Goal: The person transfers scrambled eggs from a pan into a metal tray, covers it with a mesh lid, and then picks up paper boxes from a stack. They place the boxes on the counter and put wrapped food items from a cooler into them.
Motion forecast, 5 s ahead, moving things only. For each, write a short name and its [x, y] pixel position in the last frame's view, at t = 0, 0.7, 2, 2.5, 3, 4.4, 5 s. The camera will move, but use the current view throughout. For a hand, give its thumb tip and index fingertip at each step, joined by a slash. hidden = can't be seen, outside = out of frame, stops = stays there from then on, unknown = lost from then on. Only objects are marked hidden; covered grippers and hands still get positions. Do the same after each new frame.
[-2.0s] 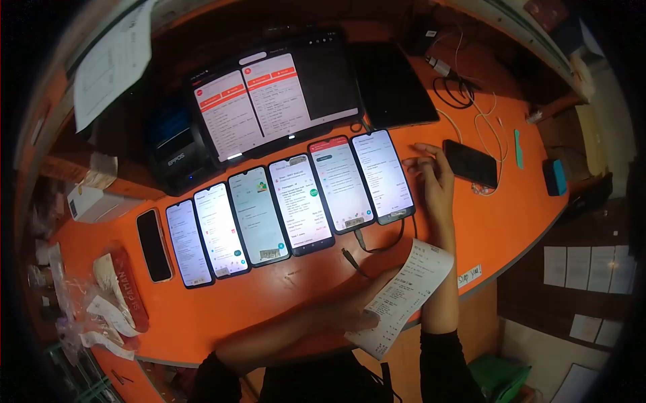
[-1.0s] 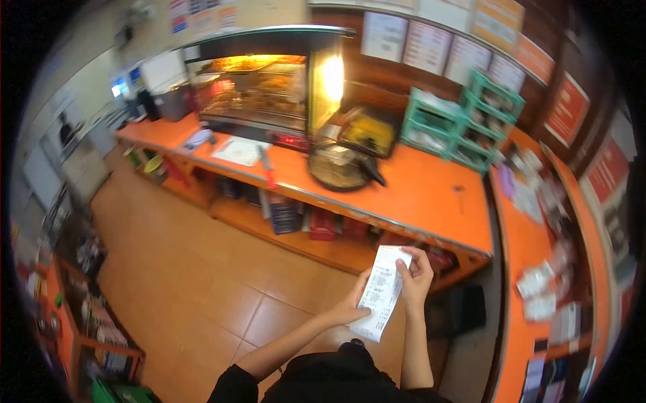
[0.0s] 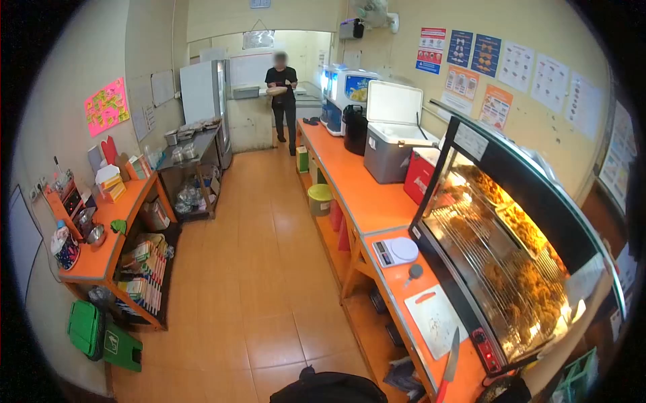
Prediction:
white paper receipt: [583, 279] [583, 272] [589, 253] stops
dark mesh tray lid: hidden hidden [541, 371] [583, 332] stops
small black scoop: hidden hidden [532, 379] [532, 379] [532, 379] outside hidden
left hand: [250, 401]/outside [311, 343]/[312, 341] outside outside outside unknown
right hand: [606, 267]/[606, 259] [605, 263]/[608, 257] [527, 390]/[524, 390] [603, 324]/[602, 324] [560, 358]/[556, 364] unknown

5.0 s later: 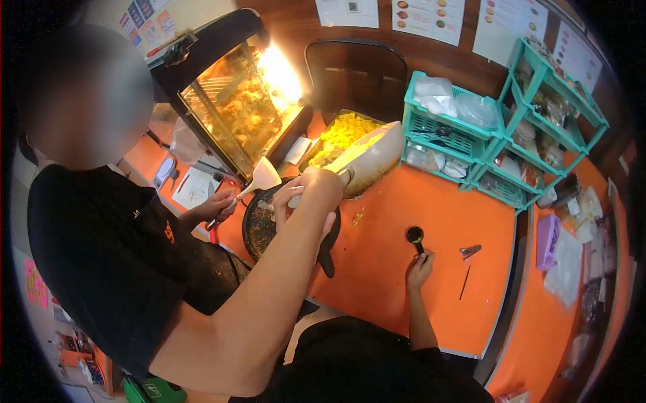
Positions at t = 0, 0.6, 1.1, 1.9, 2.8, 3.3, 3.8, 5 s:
left hand: [347, 179]/[328, 154] [360, 181]/[343, 155] [328, 205]/[305, 178] [295, 260]/[261, 238] [270, 262]/[248, 256] [226, 265]/[210, 255] unknown

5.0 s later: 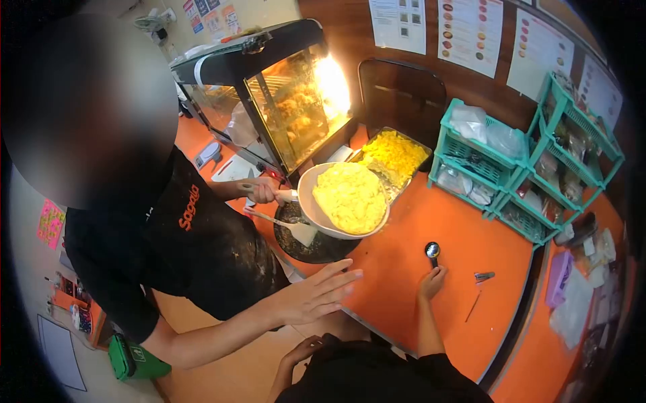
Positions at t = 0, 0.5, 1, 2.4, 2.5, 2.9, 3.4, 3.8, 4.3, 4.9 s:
small black scoop: [433, 253] [427, 206] [398, 159] [447, 250] stops
left hand: [323, 345]/[325, 342] [343, 338]/[345, 334] [326, 362]/[327, 361] [323, 350]/[323, 351] [323, 349]/[323, 350] [325, 348]/[324, 350] [322, 349]/[322, 350] [323, 347]/[322, 349] [323, 343]/[323, 345] [323, 292]/[327, 300]
right hand: [438, 267]/[437, 267] [440, 217]/[441, 220] [407, 162]/[409, 163] [458, 261]/[454, 264] [458, 261]/[455, 264] [459, 260]/[455, 264] [458, 261]/[455, 264] [458, 262]/[454, 264] [457, 262]/[454, 266] [358, 249]/[356, 242]

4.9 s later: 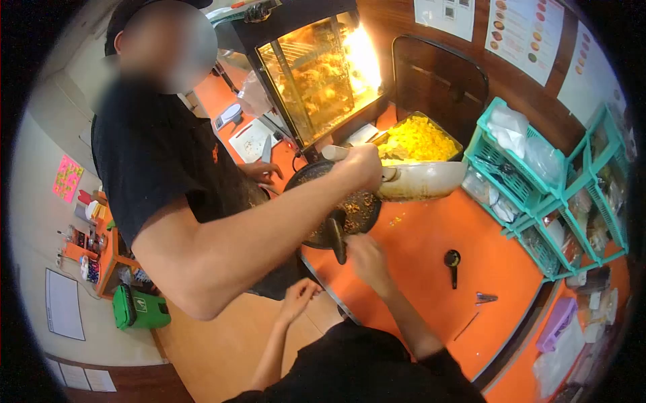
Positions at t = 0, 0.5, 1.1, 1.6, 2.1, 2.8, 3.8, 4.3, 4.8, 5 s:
cream spatula: hidden hidden [313, 193] [347, 228] [463, 220] [515, 173] [513, 178] [519, 191] [514, 196] [495, 171]
left hand: [315, 284]/[317, 292] [307, 313]/[312, 316] [318, 296]/[321, 297] [302, 270]/[307, 273] [313, 206]/[320, 206] [302, 233]/[308, 231] [289, 149]/[311, 143] [299, 147]/[316, 143] [296, 162]/[313, 153] [310, 183]/[318, 169]
right hand: [358, 248]/[358, 240] [278, 189]/[272, 174] [283, 188]/[280, 175] [350, 238]/[342, 223] [513, 305]/[496, 271] [532, 224]/[531, 214] [523, 234]/[511, 231] [523, 243]/[512, 240] [524, 234]/[510, 234] [508, 197]/[505, 204]

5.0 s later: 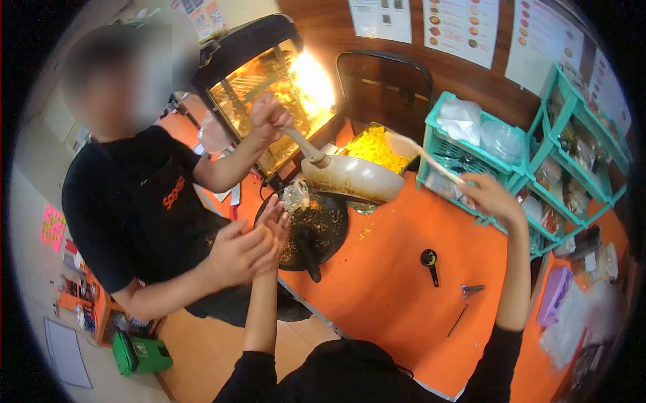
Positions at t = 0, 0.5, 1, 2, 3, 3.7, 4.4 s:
cream spatula: [434, 163] [394, 139] [382, 127] [380, 139] [413, 181] [402, 172] [366, 174]
cream frying pan: [352, 179] [352, 179] [351, 160] [351, 164] [351, 160] [357, 150] [358, 137]
left hand: [269, 209]/[276, 195] [303, 136]/[290, 133] [299, 111]/[298, 118] [301, 108]/[296, 117] [303, 107]/[298, 115] [299, 93]/[299, 98] [294, 68]/[303, 75]
right hand: [461, 185]/[460, 193] [414, 141]/[416, 146] [403, 129]/[404, 130] [412, 147]/[402, 140] [435, 196]/[433, 192] [424, 184]/[423, 189] [386, 190]/[378, 176]

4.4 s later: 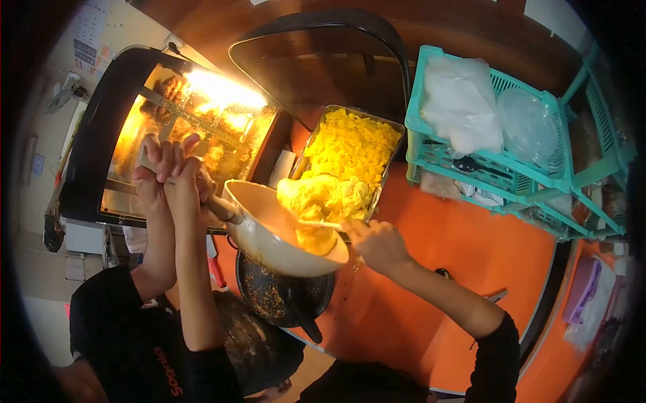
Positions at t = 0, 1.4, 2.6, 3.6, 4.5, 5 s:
cream spatula: [331, 225] [341, 203] [268, 235] [347, 247] [377, 252] [340, 234]
cream frying pan: [286, 230] [262, 216] [252, 232] [143, 351] stops
left hand: [131, 176]/[158, 160] [87, 208]/[102, 187] [133, 250]/[130, 252] [149, 389]/[132, 378] outside outside
right hand: [365, 239]/[349, 222] [386, 230]/[375, 211] [284, 234]/[285, 232] [403, 243]/[383, 237] [412, 271]/[410, 260] [366, 238]/[361, 231]

